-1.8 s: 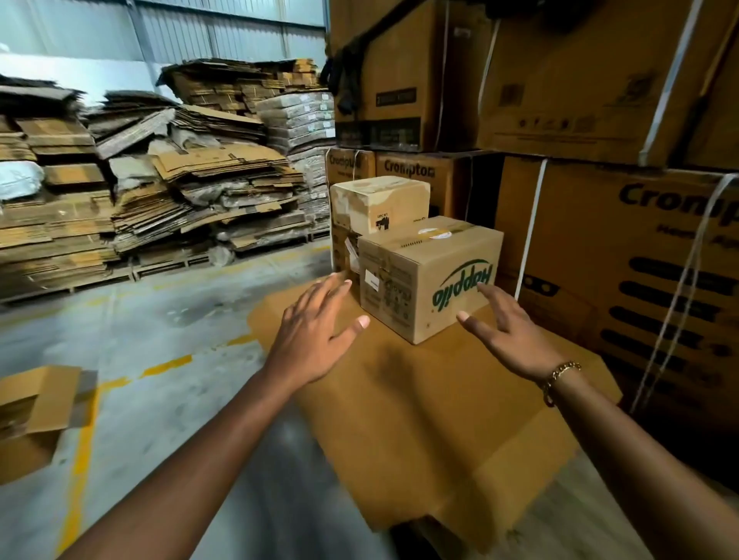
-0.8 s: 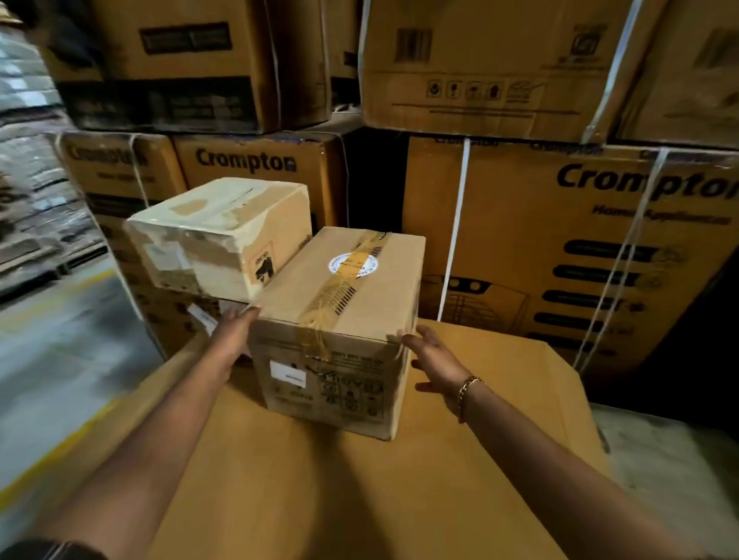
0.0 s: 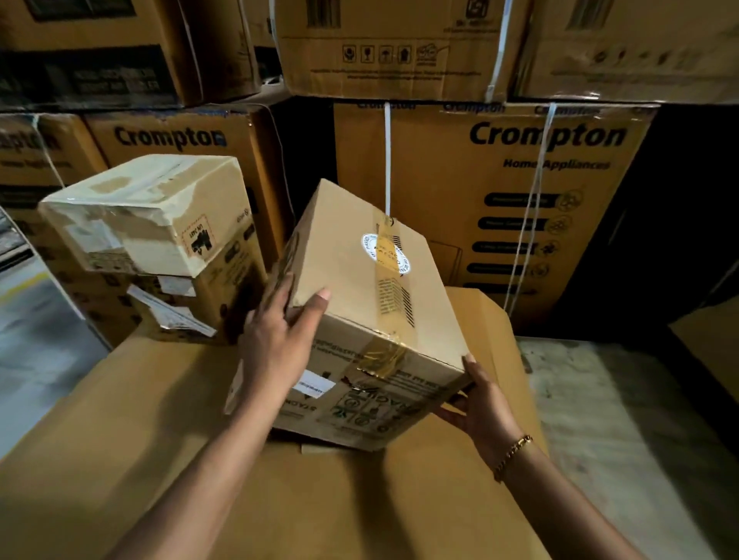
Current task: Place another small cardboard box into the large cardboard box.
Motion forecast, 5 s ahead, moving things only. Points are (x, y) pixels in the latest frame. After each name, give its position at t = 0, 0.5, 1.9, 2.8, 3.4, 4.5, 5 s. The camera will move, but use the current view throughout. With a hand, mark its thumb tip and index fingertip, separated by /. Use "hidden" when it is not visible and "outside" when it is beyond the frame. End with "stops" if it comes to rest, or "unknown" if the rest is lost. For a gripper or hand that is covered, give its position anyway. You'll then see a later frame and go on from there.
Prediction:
brown Happilo cardboard box: (360, 318) (423, 357) (606, 417) (666, 446) outside outside outside
left hand: (322, 292)/(298, 275) (587, 456)/(547, 376) outside (683, 457)/(589, 434) outside/(693, 373) outside outside
right hand: (463, 360)/(453, 362) (556, 462)/(529, 472) outside outside outside unknown

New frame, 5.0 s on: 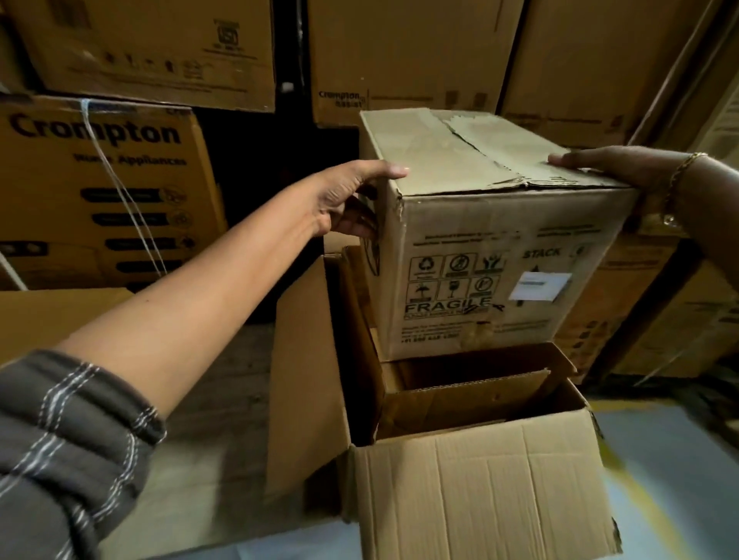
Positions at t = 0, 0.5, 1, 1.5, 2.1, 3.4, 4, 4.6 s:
brown Happilo cardboard box: (485, 231) (490, 240) (470, 274) (439, 311) (441, 318) (438, 320) (435, 317) (457, 314)
left hand: (412, 173)/(395, 195) (429, 193)/(402, 213) (411, 242)/(395, 253) (394, 340)/(387, 325) (442, 356)/(400, 330) (325, 334)/(314, 309) (358, 329)/(321, 311) (390, 301)/(383, 317)

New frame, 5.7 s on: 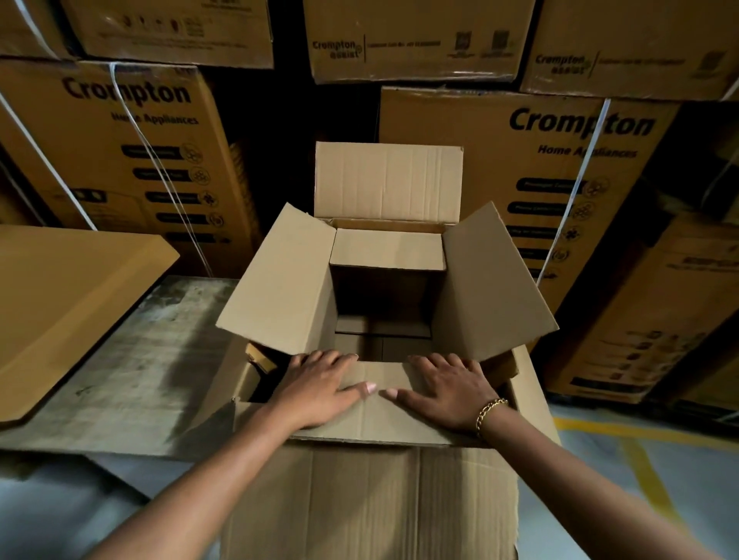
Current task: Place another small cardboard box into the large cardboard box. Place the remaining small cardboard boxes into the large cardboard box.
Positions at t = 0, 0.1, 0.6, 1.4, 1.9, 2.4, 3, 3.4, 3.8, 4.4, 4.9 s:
left hand: (375, 381)/(358, 352) (375, 376)/(359, 347) (350, 282)/(342, 259) (359, 218)/(355, 173) (368, 235)/(358, 201) (360, 243)/(355, 207) (352, 238)/(342, 195) (266, 236)/(238, 180) outside outside outside
right hand: (393, 388)/(412, 362) (393, 374)/(411, 355) (410, 283)/(418, 253) (429, 208)/(433, 173) (409, 229)/(426, 207) (423, 236)/(436, 212) (451, 237)/(464, 203) (366, 213)/(380, 173) (104, 203)/(126, 155) outside outside

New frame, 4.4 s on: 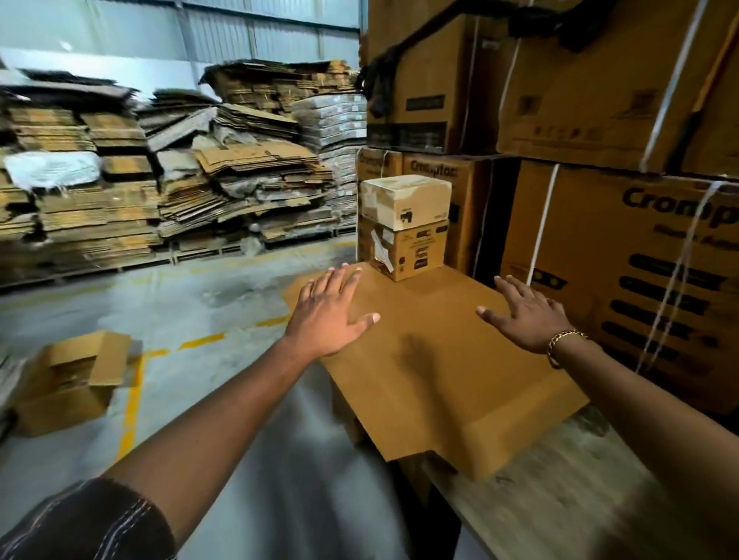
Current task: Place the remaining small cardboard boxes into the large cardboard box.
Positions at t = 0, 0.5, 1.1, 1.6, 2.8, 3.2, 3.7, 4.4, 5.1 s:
small pale cardboard box with tape marks: (405, 201) (405, 201) (405, 201) (402, 206) (423, 270) (417, 290) (406, 272) (395, 273) (403, 293)
left hand: (377, 310)/(357, 264) (350, 243)/(338, 225) (364, 188)/(362, 194) (376, 178)/(376, 185) (420, 255)/(422, 238) (412, 294)/(419, 283) (410, 310)/(431, 299) (398, 265)/(406, 264) (397, 273)/(404, 271)
right hand: (479, 305)/(496, 275) (419, 247)/(435, 237) (405, 207)/(418, 217) (399, 185)/(407, 200) (423, 311)/(418, 312) (427, 318)/(419, 321) (415, 295)/(410, 296) (419, 286)/(422, 290) (483, 356)/(484, 358)

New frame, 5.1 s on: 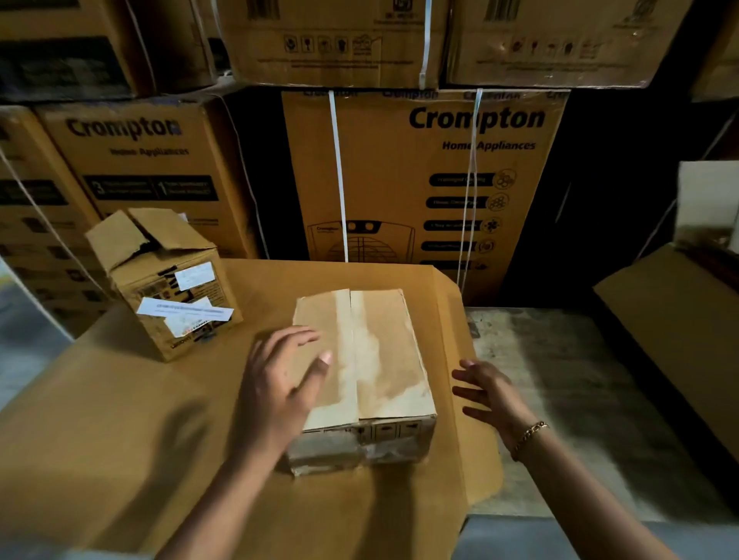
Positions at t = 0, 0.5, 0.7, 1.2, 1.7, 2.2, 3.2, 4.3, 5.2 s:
small pale cardboard box with tape marks: (360, 379) (355, 373) (384, 342) (697, 285) outside outside outside outside outside
left hand: (325, 354)/(321, 338) (324, 362)/(312, 374) (349, 342)/(338, 353) (618, 307)/(576, 306) outside outside outside outside outside
right hand: (466, 367)/(458, 366) (400, 364)/(412, 366) (427, 345)/(438, 343) outside/(735, 314) outside outside outside outside outside

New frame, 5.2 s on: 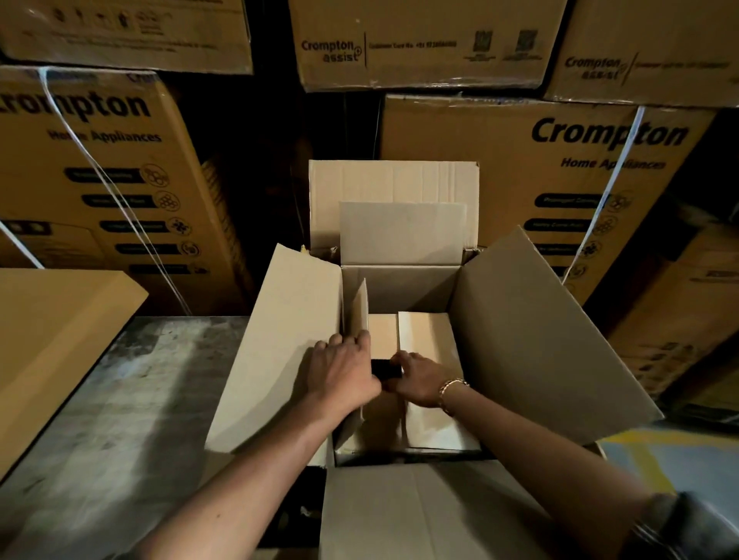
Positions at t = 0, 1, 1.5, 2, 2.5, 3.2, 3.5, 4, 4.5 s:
small pale cardboard box with tape marks: (404, 381) (404, 364) (412, 371) (411, 384) (413, 382) (410, 365) stops
left hand: (368, 371)/(362, 334) (343, 349)/(331, 320) (345, 373)/(345, 337) (396, 441)/(340, 358) (397, 453)/(339, 363) (395, 373)/(352, 307) (357, 327)/(352, 286) (357, 334)/(355, 287) (375, 318)/(360, 278)
right hand: (381, 382)/(393, 366) (451, 366)/(450, 354) (443, 367)/(468, 384) (451, 449)/(474, 375) (441, 450)/(472, 420) (429, 359)/(433, 325) (434, 345)/(430, 315) (431, 275)/(442, 267) (425, 286)/(430, 274)

